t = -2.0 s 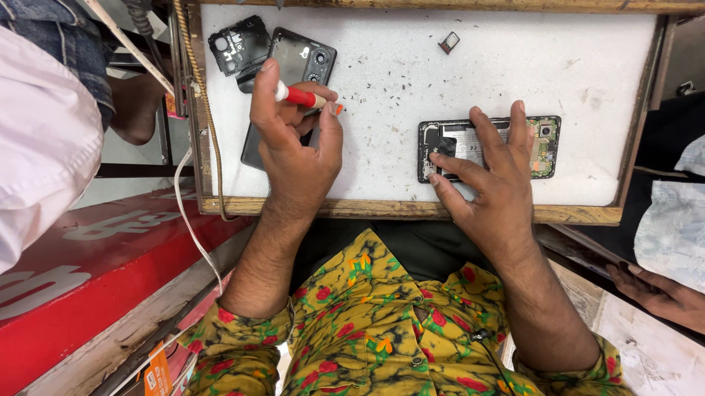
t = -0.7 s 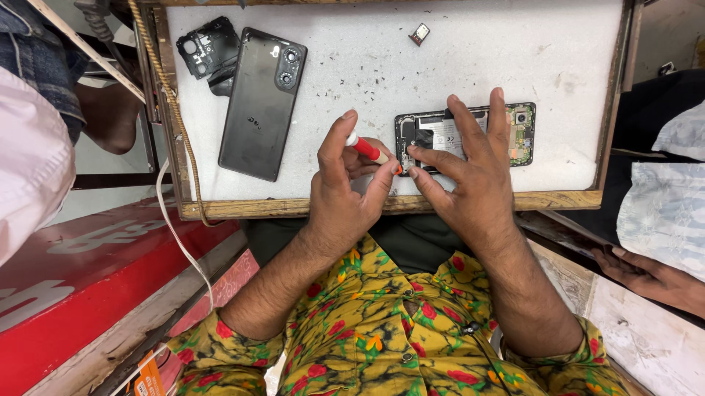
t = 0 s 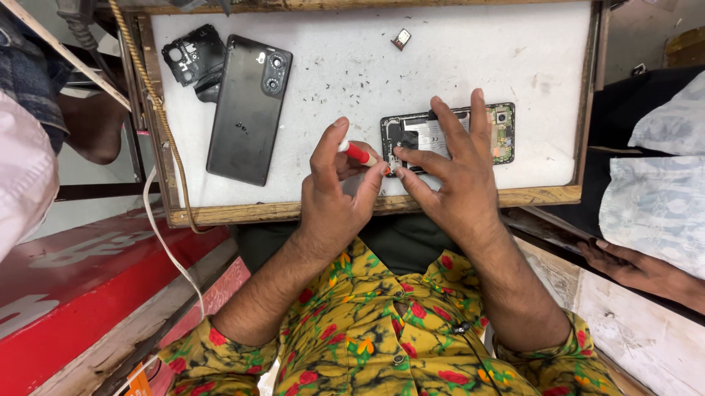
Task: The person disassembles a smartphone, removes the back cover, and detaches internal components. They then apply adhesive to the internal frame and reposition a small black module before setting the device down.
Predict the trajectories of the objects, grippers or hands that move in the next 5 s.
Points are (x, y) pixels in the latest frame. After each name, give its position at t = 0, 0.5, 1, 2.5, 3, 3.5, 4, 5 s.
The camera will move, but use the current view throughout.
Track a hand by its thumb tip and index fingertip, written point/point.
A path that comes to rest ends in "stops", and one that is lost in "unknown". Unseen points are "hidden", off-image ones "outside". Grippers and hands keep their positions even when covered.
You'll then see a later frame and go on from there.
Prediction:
red precision screwdriver: (361, 155) (364, 159) (380, 173) (404, 178) (402, 175) hidden hidden (290, 103)
left hand: (382, 169)/(342, 123) (382, 168)/(347, 130) (390, 175)/(370, 154) (408, 198)/(442, 183) (415, 199)/(447, 183) (410, 194)/(432, 173) (403, 204)/(425, 186) (311, 103)/(270, 73)
right hand: (401, 176)/(401, 154) (398, 177)/(401, 154) (410, 172)/(404, 154) (439, 190)/(439, 171) (381, 189)/(365, 172) (436, 230)/(415, 207) (403, 217)/(405, 182) (406, 211)/(411, 182)

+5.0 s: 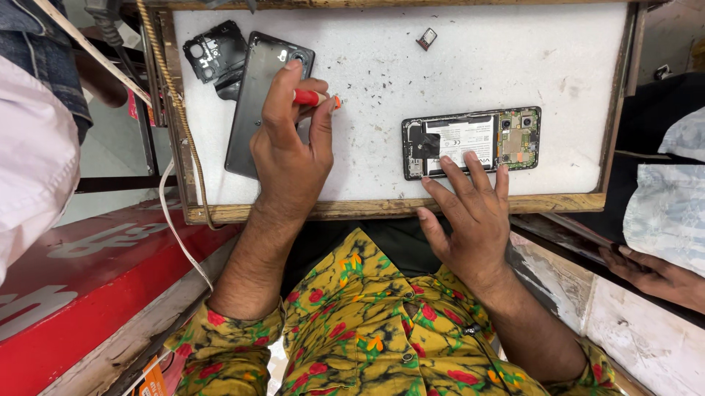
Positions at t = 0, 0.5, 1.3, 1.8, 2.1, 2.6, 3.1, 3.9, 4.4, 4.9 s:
red precision screwdriver: (312, 98) (361, 126) (379, 135) (394, 155) (405, 166) (442, 177) (427, 167) (441, 168) (443, 173) (432, 167)
left hand: (332, 99)/(294, 67) (384, 135)/(342, 84) (403, 147)/(370, 93) (416, 162)/(388, 121) (423, 167)/(406, 138) (448, 191)/(491, 181) (443, 188)/(488, 170) (440, 196)/(485, 173) (447, 200)/(487, 181) (439, 193)/(472, 175)
right hand: (421, 210)/(427, 182) (421, 207)/(428, 180) (421, 206)/(431, 175) (421, 205)/(429, 174) (422, 206)/(429, 174) (511, 209)/(510, 190) outside/(695, 235) (629, 192)/(602, 169) (548, 176)/(536, 165) (522, 170)/(513, 159)

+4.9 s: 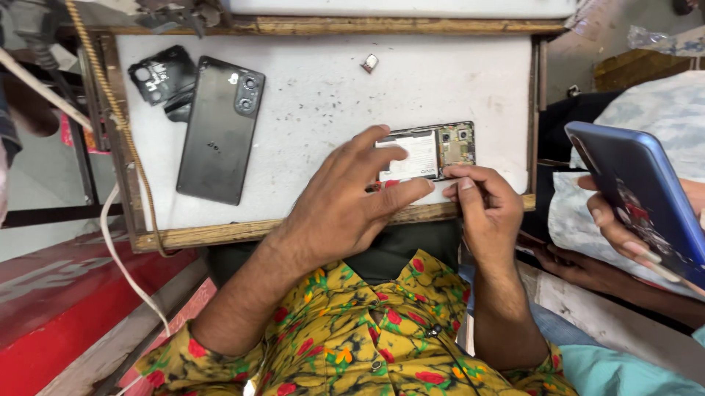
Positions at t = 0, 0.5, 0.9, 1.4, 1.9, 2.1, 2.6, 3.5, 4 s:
red precision screwdriver: (383, 185) (287, 132) (216, 127) (283, 60) (265, 37) stops
opened smartphone with exposed battery: (416, 155) (416, 155) (416, 155) (406, 122) (406, 86) (415, 69) (405, 70) stops
blue smartphone: (641, 204) (641, 204) (641, 204) (641, 204) (641, 204) (641, 204) (648, 56) (357, 139) (358, 134)
left hand: (391, 208)/(416, 189) (290, 152)/(283, 118) (218, 148)/(210, 109) (263, 71)/(285, 40) (394, 118)/(418, 68) (451, 121)/(477, 49) (700, 19)/outside (372, 167)/(381, 65) (363, 151)/(377, 73)
right hand: (464, 181)/(455, 171) (478, 176)/(471, 164) (438, 187)/(472, 134) (420, 158)/(465, 103) (443, 132)/(499, 84) (452, 129)/(502, 88) (444, 136)/(483, 106) (406, 163)/(425, 110) (384, 139)/(401, 109)

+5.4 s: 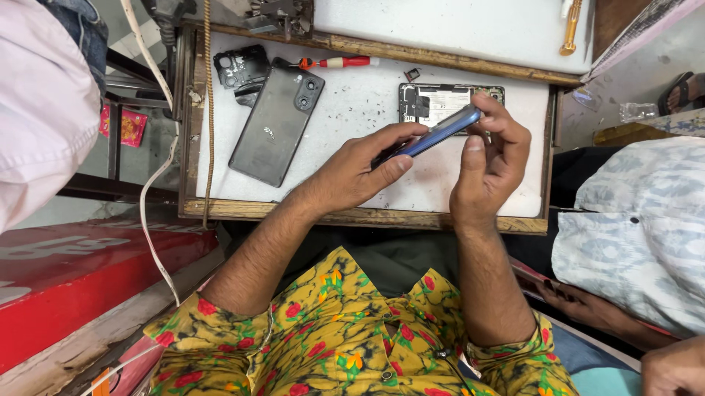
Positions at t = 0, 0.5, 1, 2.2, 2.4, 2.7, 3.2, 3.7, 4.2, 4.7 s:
opened smartphone with exposed battery: (451, 108) (451, 108) (451, 108) (451, 108) (451, 108) (451, 108) (451, 108) (451, 108) (448, 136) (445, 157)
blue smartphone: (430, 137) (432, 141) (442, 149) (471, 18) hidden hidden hidden hidden hidden hidden
left hand: (410, 162)/(422, 128) (410, 165)/(425, 133) (433, 177)/(451, 140) (423, 95)/(428, 13) unknown
right hand: (475, 136)/(487, 122) (473, 144)/(490, 132) (462, 144)/(514, 136) (489, 148)/(517, 121) (447, 154)/(457, 126) (451, 153)/(458, 130) (482, 149)/(488, 136) (457, 144)/(472, 87) (441, 163)/(441, 112) (412, 189)/(419, 141)

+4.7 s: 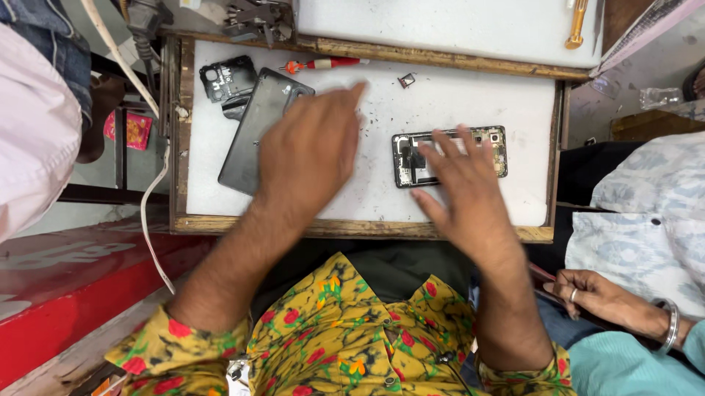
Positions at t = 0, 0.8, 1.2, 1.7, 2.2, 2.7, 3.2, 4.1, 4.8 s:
red precision screwdriver: (326, 64) (345, 73) (350, 111) (356, 112) (381, 101) (383, 144) (396, 164) stops
left hand: (357, 116)/(363, 79) (346, 80)/(342, 62) (362, 116)/(335, 53) (370, 125)/(358, 72) (395, 115)/(389, 60) (399, 156)/(382, 108) (409, 175)/(398, 132) (412, 179)/(391, 134) (411, 171)/(410, 138)
right hand: (415, 192)/(422, 142) (409, 185)/(418, 152) (407, 184)/(414, 150) (411, 189)/(413, 161) (416, 187)/(419, 159) (419, 188)/(426, 161) (428, 183)/(432, 178) (425, 186)/(430, 180) (429, 186)/(434, 172)

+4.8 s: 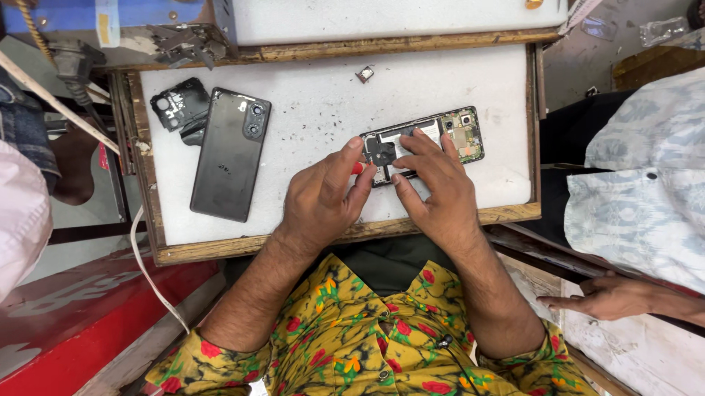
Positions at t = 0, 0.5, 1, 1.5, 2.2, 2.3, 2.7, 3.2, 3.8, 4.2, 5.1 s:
red precision screwdriver: (359, 168) (356, 159) (353, 149) (347, 148) (341, 154) (342, 154) (340, 154) (335, 152) (295, 155) (352, 176) (377, 188)
left hand: (372, 169)/(353, 141) (381, 175)/(400, 150) (367, 153)/(357, 106) (364, 148)/(333, 111) (367, 150)/(331, 131) (368, 150)/(332, 131) (366, 151)/(329, 128) (359, 147)/(324, 125) (311, 154)/(269, 126) (372, 184)/(330, 147) (398, 190)/(367, 172)
right hand: (396, 179)/(399, 165) (399, 180)/(398, 161) (397, 179)/(397, 165) (392, 189)/(396, 172) (387, 185)/(389, 176) (386, 186)/(387, 178) (389, 172)/(393, 170) (382, 183)/(380, 176) (402, 166)/(408, 165) (395, 175)/(407, 173) (399, 174)/(410, 167)

